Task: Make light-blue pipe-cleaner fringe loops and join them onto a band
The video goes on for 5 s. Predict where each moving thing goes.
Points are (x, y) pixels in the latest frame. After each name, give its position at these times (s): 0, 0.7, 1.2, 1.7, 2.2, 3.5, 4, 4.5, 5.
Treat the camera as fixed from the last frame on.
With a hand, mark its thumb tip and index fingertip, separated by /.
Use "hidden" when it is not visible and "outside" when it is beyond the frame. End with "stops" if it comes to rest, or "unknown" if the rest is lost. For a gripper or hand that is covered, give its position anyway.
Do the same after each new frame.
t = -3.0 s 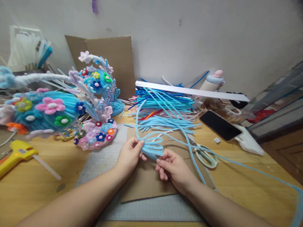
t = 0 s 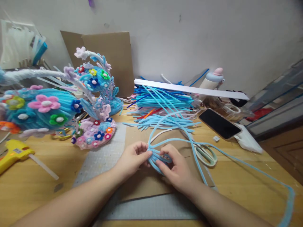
light-blue pipe-cleaner fringe with loops and long tails: (156, 159) (155, 160) (155, 160) (155, 162) (155, 162) (150, 159) (148, 160) stops
left hand: (155, 152)/(151, 152) (156, 161)/(157, 154) (154, 160)/(155, 162) (157, 155)/(155, 156) (154, 157)/(153, 158) (148, 144)/(145, 152) (149, 145)/(144, 151) stops
right hand: (159, 161)/(160, 157) (158, 160)/(157, 161) (157, 160)/(158, 165) (155, 159)/(156, 163) (154, 160)/(156, 164) (164, 161)/(162, 160) (157, 166)/(160, 169) (154, 163)/(160, 168) (152, 163)/(157, 168)

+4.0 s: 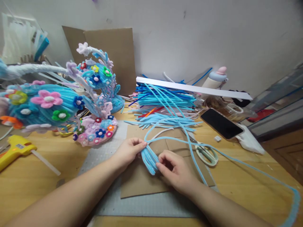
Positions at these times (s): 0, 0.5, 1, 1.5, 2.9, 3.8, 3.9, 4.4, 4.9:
light-blue pipe-cleaner fringe with loops and long tails: (150, 158) (150, 158) (148, 157) (148, 156) (154, 162) (139, 164) (141, 168) (144, 161) (156, 152)
small brown cardboard rectangle: (179, 145) (179, 145) (179, 145) (179, 145) (179, 145) (179, 145) (183, 147) (174, 148) (183, 140)
left hand: (151, 143)/(145, 149) (151, 142)/(146, 148) (150, 141)/(145, 147) (149, 141)/(145, 146) (156, 152)/(151, 154) (138, 149)/(135, 154) (140, 152)/(137, 156) (144, 143)/(144, 147) (161, 138)/(154, 134)
right hand: (158, 164)/(161, 167) (155, 161)/(161, 166) (154, 161)/(158, 166) (155, 158)/(159, 163) (163, 159)/(155, 153) (192, 142)/(198, 152) (184, 135)/(190, 144) (170, 138)/(172, 138) (180, 122)/(176, 121)

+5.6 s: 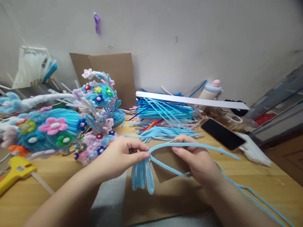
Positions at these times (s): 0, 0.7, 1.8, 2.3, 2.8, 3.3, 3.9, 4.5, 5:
light-blue pipe-cleaner fringe with loops and long tails: (143, 172) (142, 172) (146, 159) (147, 158) (148, 158) (148, 158) (143, 151) (147, 154) (147, 169)
small brown cardboard rectangle: (168, 163) (165, 164) (166, 160) (167, 160) (168, 160) (165, 158) (162, 154) (164, 155) (169, 153)
left hand: (151, 154)/(152, 157) (150, 154)/(149, 158) (154, 149)/(151, 147) (153, 147)/(151, 144) (155, 149)/(152, 149) (155, 148)/(152, 153) (148, 143)/(146, 145) (152, 151)/(151, 157) (155, 167)/(160, 166)
right hand: (173, 147)/(175, 149) (166, 153)/(160, 146) (162, 157)/(157, 144) (162, 158)/(157, 144) (164, 159)/(158, 146) (175, 141)/(174, 141) (185, 137)/(186, 141) (185, 135)/(186, 140) (179, 154)/(171, 140)

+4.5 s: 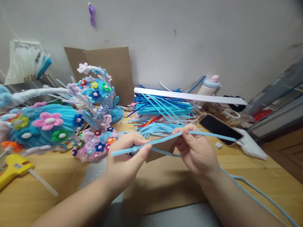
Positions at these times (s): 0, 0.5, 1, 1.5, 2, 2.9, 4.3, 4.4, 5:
light-blue pipe-cleaner fringe with loops and long tails: (144, 148) (144, 163) (148, 154) (150, 155) (144, 155) (146, 150) (144, 147) (144, 148) (146, 151)
small brown cardboard rectangle: (161, 149) (166, 147) (164, 151) (167, 160) (166, 158) (158, 144) (160, 140) (161, 140) (161, 147)
left hand: (149, 145)/(148, 151) (152, 161)/(157, 159) (155, 152)/(155, 155) (159, 155)/(159, 159) (152, 144)/(148, 149) (148, 140)/(146, 144) (148, 137)/(144, 135) (147, 136)/(145, 137) (150, 141)/(145, 145)
right hand: (183, 129)/(184, 134) (176, 147)/(168, 134) (177, 157)/(174, 150) (171, 154)/(163, 154) (179, 141)/(180, 150) (159, 149)/(157, 151) (163, 143)/(160, 142) (163, 143)/(160, 143) (176, 137)/(172, 132)

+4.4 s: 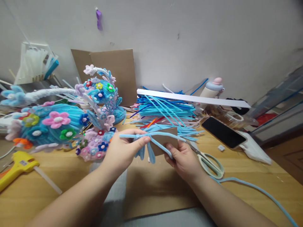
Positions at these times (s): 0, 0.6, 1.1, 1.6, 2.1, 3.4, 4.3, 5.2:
light-blue pipe-cleaner fringe with loops and long tails: (147, 148) (150, 151) (152, 152) (152, 154) (150, 155) (143, 154) (152, 158) (146, 146)
small brown cardboard rectangle: (164, 141) (165, 148) (167, 151) (169, 153) (168, 155) (162, 154) (166, 164) (157, 152)
left hand: (151, 137)/(148, 137) (154, 141)/(149, 146) (156, 143)/(155, 141) (157, 145)/(155, 143) (155, 144)/(153, 145) (153, 141)/(148, 146) (162, 157)/(159, 162) (150, 139)/(146, 142)
right hand: (166, 144)/(163, 144) (179, 138)/(176, 133) (175, 140)/(175, 139) (175, 139)/(177, 130) (173, 140)/(175, 132) (176, 136)/(174, 140) (171, 157)/(160, 150) (167, 151)/(164, 143)

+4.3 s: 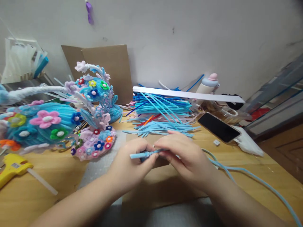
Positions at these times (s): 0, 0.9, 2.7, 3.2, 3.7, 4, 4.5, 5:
light-blue pipe-cleaner fringe with loops and long tails: (147, 155) (141, 144) (143, 174) (151, 194) (132, 153) (125, 144) (126, 145) (144, 201)
small brown cardboard rectangle: (161, 160) (152, 149) (172, 198) (161, 225) (162, 157) (152, 137) (151, 138) outside
left hand: (157, 154)/(154, 158) (145, 136)/(141, 140) (153, 163)/(149, 163) (155, 205)/(153, 202) (138, 135)/(136, 140) (128, 124)/(127, 129) (129, 125)/(129, 129) (160, 194)/(157, 190)
right hand: (166, 153)/(155, 147) (162, 148)/(159, 140) (156, 185)/(158, 184) (166, 144)/(167, 151) (163, 202)/(156, 186) (151, 178)/(145, 181) (141, 168)/(139, 182) (149, 190)/(156, 193)

